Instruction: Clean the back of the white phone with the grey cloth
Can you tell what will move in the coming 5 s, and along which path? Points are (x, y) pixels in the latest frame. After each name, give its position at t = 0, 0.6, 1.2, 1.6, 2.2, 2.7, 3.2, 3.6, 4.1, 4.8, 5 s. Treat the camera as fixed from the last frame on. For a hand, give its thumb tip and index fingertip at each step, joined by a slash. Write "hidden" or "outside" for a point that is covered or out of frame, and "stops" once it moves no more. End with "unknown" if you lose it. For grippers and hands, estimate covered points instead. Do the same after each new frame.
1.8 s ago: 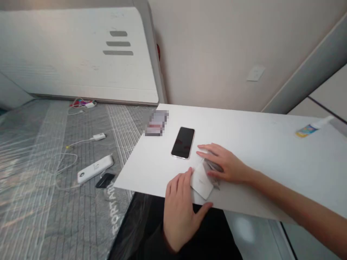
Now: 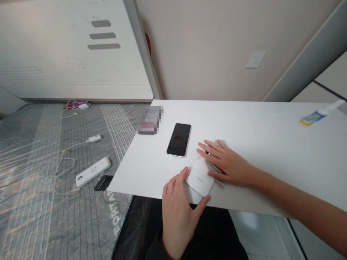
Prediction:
grey cloth: (215, 166) (215, 163) (207, 162) (219, 146) (206, 160) (220, 148) (221, 147) (212, 153) (211, 147) (199, 176) (200, 172)
left hand: (201, 193)/(188, 171) (203, 194)/(197, 184) (201, 194)/(189, 175) (200, 193)/(188, 174) stops
right hand: (205, 178)/(196, 155) (208, 171)/(200, 154) (208, 174)/(200, 175) (216, 159)/(202, 159) (210, 161)/(202, 159) (210, 156)/(207, 155) (214, 153)/(209, 151) (211, 158)/(206, 156) (213, 155)/(205, 154) (209, 176)/(198, 176) (208, 175)/(196, 175)

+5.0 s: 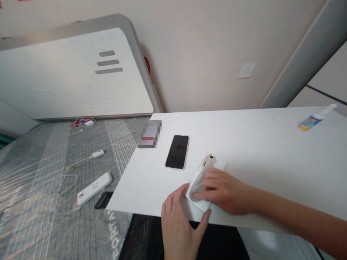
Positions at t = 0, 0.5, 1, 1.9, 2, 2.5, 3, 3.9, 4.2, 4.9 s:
grey cloth: (200, 185) (204, 188) (208, 173) (213, 169) (218, 163) (221, 155) (219, 159) (204, 196) (202, 205) (199, 196)
right hand: (208, 188)/(196, 188) (215, 185)/(205, 194) (217, 184)/(209, 190) (213, 172)/(209, 171) (215, 165)/(212, 160) (217, 155)/(212, 150) (214, 165)/(206, 161) (214, 182)/(203, 183) (211, 193)/(201, 190) (209, 189)/(199, 194)

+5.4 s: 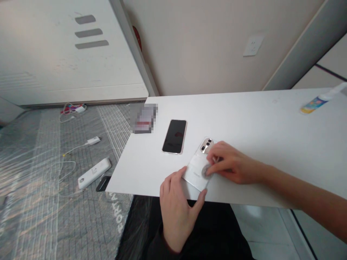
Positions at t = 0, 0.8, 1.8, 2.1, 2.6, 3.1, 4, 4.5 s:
grey cloth: (208, 168) (212, 146) (214, 140) (212, 137) (212, 138) (208, 138) (211, 136) (206, 159)
right hand: (217, 160)/(210, 168) (216, 150)/(202, 154) (216, 146)/(203, 143) (215, 148)/(202, 147) (213, 148)/(203, 147) (214, 149)/(203, 149) (214, 147)/(203, 145) (214, 160)/(202, 158)

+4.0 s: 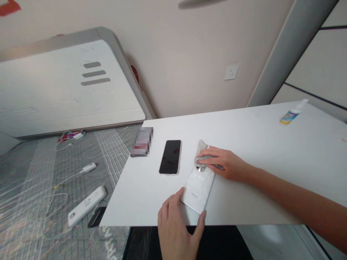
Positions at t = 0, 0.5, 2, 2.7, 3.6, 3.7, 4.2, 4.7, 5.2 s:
grey cloth: (204, 155) (201, 178) (202, 174) (200, 194) (209, 157) (205, 177) (204, 175) (203, 165) (201, 172)
right hand: (208, 165)/(198, 164) (209, 179)/(198, 178) (213, 196)/(198, 177) (219, 204)/(199, 185) (216, 187)/(205, 174) (220, 198)/(204, 181) (217, 195)/(201, 173) (213, 181)/(203, 165) (213, 188)/(200, 168)

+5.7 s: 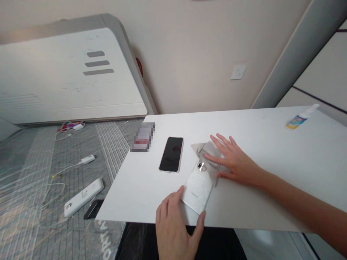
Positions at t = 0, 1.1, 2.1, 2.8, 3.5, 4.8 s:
grey cloth: (209, 156) (205, 156) (205, 156) (204, 159) (204, 159) (201, 173)
right hand: (213, 186)/(202, 163) (215, 192)/(202, 164) (213, 195)/(201, 166) (213, 189)/(201, 165) (214, 188)/(202, 164) (215, 223)/(195, 183)

